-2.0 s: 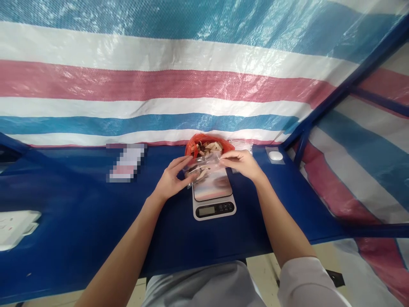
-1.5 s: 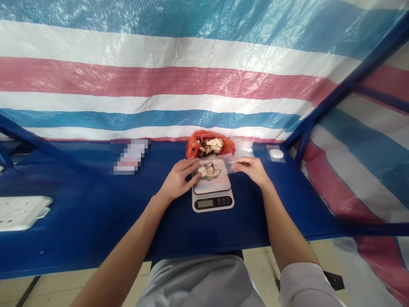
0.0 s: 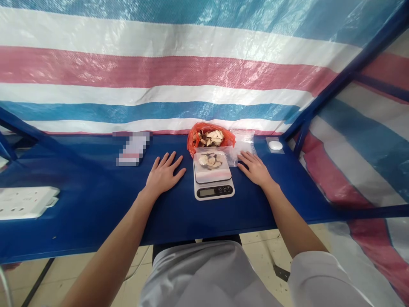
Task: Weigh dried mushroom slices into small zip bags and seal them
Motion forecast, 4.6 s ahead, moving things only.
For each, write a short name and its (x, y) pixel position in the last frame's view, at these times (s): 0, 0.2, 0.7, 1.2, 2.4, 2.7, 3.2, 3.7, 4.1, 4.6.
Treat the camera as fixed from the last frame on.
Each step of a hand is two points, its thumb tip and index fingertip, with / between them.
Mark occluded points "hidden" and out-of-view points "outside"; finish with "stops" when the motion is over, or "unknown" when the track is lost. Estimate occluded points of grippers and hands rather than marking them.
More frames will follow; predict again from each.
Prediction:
left hand: (184, 169)/(182, 156) (184, 169)/(182, 156) (184, 169)/(182, 156) (186, 165)/(185, 154) (205, 164)/(208, 159) (211, 151)/(214, 144) (212, 135)/(214, 138) (201, 135)/(202, 139) (199, 140)/(198, 143) (194, 144)/(194, 147)

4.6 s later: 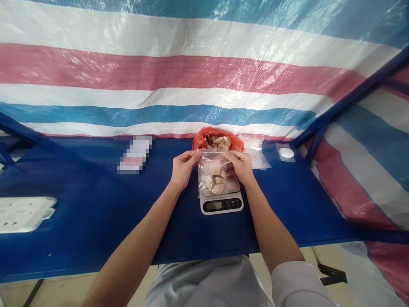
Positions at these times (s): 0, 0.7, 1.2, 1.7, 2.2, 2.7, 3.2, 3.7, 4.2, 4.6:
left hand: (202, 153)/(201, 155) (201, 154)/(201, 157) (201, 154)/(200, 157) (203, 156)/(202, 159) (205, 157)/(204, 159) (206, 157)/(206, 161) (207, 157)/(206, 159) (209, 159)/(208, 160) (210, 160)/(209, 161) (212, 161)/(210, 162)
right hand: (223, 152)/(222, 158) (223, 153)/(223, 159) (223, 153)/(223, 159) (222, 154)/(222, 160) (222, 154)/(221, 157) (221, 154)/(221, 159) (220, 156)/(219, 159) (219, 156)/(218, 158) (217, 159)/(216, 159) (218, 160)/(216, 162)

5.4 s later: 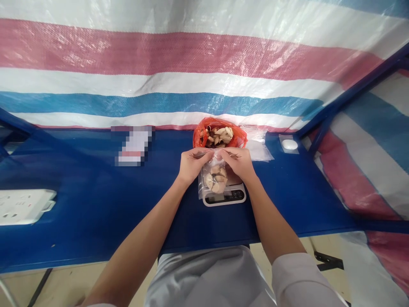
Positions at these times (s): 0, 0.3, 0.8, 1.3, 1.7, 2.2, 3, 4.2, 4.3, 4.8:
clear zip bag of mushroom slices: (213, 174) (214, 175) (216, 172) (215, 170) (214, 172) (210, 173) (174, 152) (166, 142) stops
left hand: (215, 152)/(212, 153) (215, 152)/(213, 153) (213, 152)/(211, 153) (209, 149)/(208, 150) (211, 150)/(210, 151) (209, 149)/(207, 150) (162, 133)/(162, 128) (162, 151)/(167, 146) stops
right hand: (221, 152)/(216, 156) (218, 153)/(216, 154) (218, 151)/(217, 152) (222, 149)/(219, 153) (221, 150)/(219, 155) (219, 151)/(217, 156) (185, 131)/(185, 141) (172, 155)/(166, 145) (171, 155)/(165, 144) (175, 152)/(169, 146)

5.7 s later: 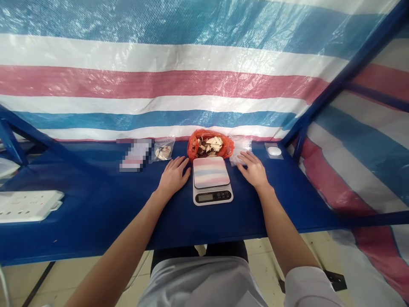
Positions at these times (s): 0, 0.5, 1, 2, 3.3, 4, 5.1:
clear zip bag: hidden hidden (241, 152) (231, 154) (194, 155) (197, 162) (202, 168)
left hand: (189, 168)/(189, 160) (189, 170)/(189, 160) (189, 171)/(189, 161) (198, 155)/(201, 155) (189, 145)/(184, 137) (189, 150)/(188, 144) (207, 149)/(202, 156)
right hand: (238, 162)/(236, 157) (236, 165)/(235, 159) (239, 161)/(236, 160) (227, 138)/(220, 138) (213, 138)/(208, 142) (201, 149)/(202, 148) (205, 156)/(201, 155)

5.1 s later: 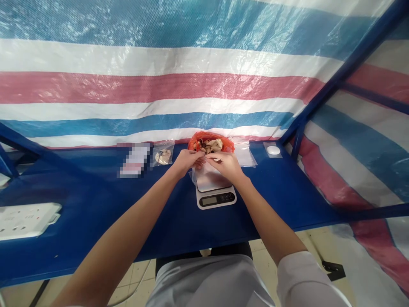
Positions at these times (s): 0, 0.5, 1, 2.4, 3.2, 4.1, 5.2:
clear zip bag: (205, 171) (201, 171) (200, 173) (203, 167) (199, 165) (195, 157) (195, 158)
left hand: (209, 152)/(205, 159) (208, 155)/(204, 160) (197, 161)/(192, 164) (211, 167)/(202, 146) (212, 159)/(204, 145) (203, 152)/(200, 140) (203, 155)/(201, 143)

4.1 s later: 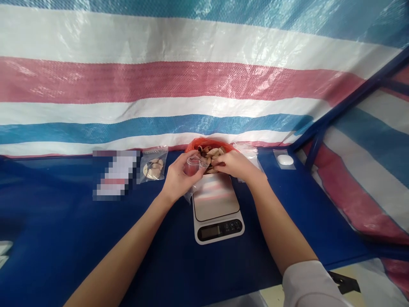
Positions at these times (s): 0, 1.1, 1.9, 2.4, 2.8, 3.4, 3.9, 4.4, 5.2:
clear zip bag: (194, 174) (193, 176) (192, 177) (194, 181) (195, 183) (198, 182) (198, 183) (197, 182) (202, 179)
handful of dried mushroom slices: hidden (217, 157) (211, 157) (207, 158) (205, 163) (206, 165) (203, 168) (201, 170) (205, 174)
left hand: (204, 169)/(199, 152) (204, 172)/(201, 155) (202, 170)/(198, 154) (206, 174)/(201, 156) (208, 175)/(204, 157) (213, 181)/(206, 156) (208, 178)/(204, 154) (208, 178)/(202, 152) (208, 186)/(204, 152)
right hand: (216, 166)/(213, 170) (221, 154)/(216, 146) (216, 156)/(211, 150) (213, 159)/(209, 155) (213, 163)/(206, 164) (211, 165)/(204, 167) (208, 169)/(203, 169) (206, 171)/(199, 166) (211, 163)/(209, 168)

